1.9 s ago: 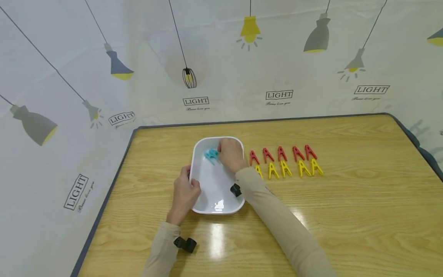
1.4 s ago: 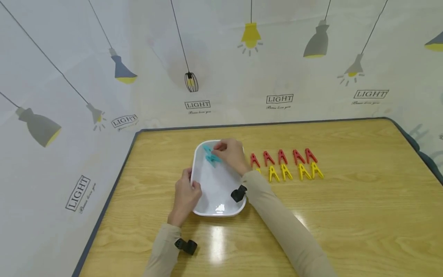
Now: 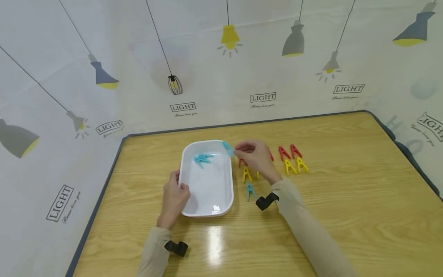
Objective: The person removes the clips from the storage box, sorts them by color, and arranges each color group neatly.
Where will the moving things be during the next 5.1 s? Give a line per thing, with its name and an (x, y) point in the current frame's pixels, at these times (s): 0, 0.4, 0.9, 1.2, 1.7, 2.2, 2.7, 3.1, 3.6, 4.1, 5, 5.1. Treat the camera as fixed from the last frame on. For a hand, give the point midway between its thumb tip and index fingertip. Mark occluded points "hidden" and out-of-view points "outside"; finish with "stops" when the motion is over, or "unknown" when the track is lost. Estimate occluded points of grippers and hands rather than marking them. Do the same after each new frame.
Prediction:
light blue clothespin: (228, 148) (242, 150) (258, 158) (261, 169) (265, 185) stops
right hand: (235, 150) (249, 152) (265, 161) (267, 171) (272, 186) (268, 189) (259, 171) (243, 160) (220, 152) (207, 146) (208, 150) (210, 152)

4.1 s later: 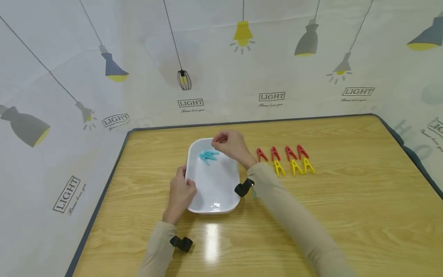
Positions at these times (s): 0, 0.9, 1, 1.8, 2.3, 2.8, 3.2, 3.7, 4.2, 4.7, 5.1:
light blue clothespin: (211, 154) (211, 154) (211, 154) (207, 153) (203, 148) (204, 147) (221, 148) (251, 151) (268, 161) (280, 176) (286, 184)
right hand: (214, 143) (214, 148) (216, 150) (214, 151) (210, 148) (214, 148) (231, 148) (259, 152) (275, 162) (287, 175) (293, 184)

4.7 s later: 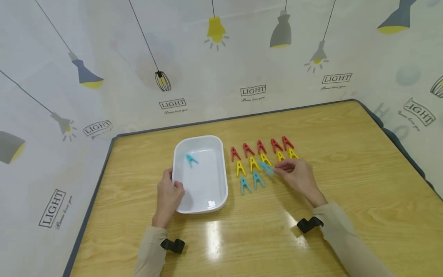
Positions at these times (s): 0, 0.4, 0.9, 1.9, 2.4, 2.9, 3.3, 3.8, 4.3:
light blue clothespin: (267, 168) (273, 176) stops
right hand: (273, 168) (280, 176) (276, 179) (255, 156) (245, 143) (222, 142) (201, 143) (193, 145) (198, 159)

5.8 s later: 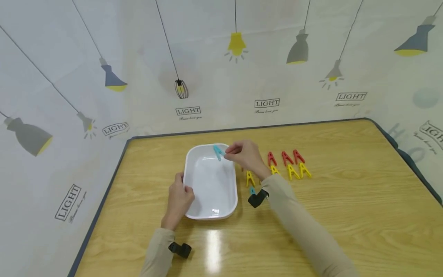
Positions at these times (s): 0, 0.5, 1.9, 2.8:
light blue clothespin: (219, 152) (235, 158) (292, 184) (297, 187)
right hand: (226, 154) (242, 160) (295, 186) (301, 189)

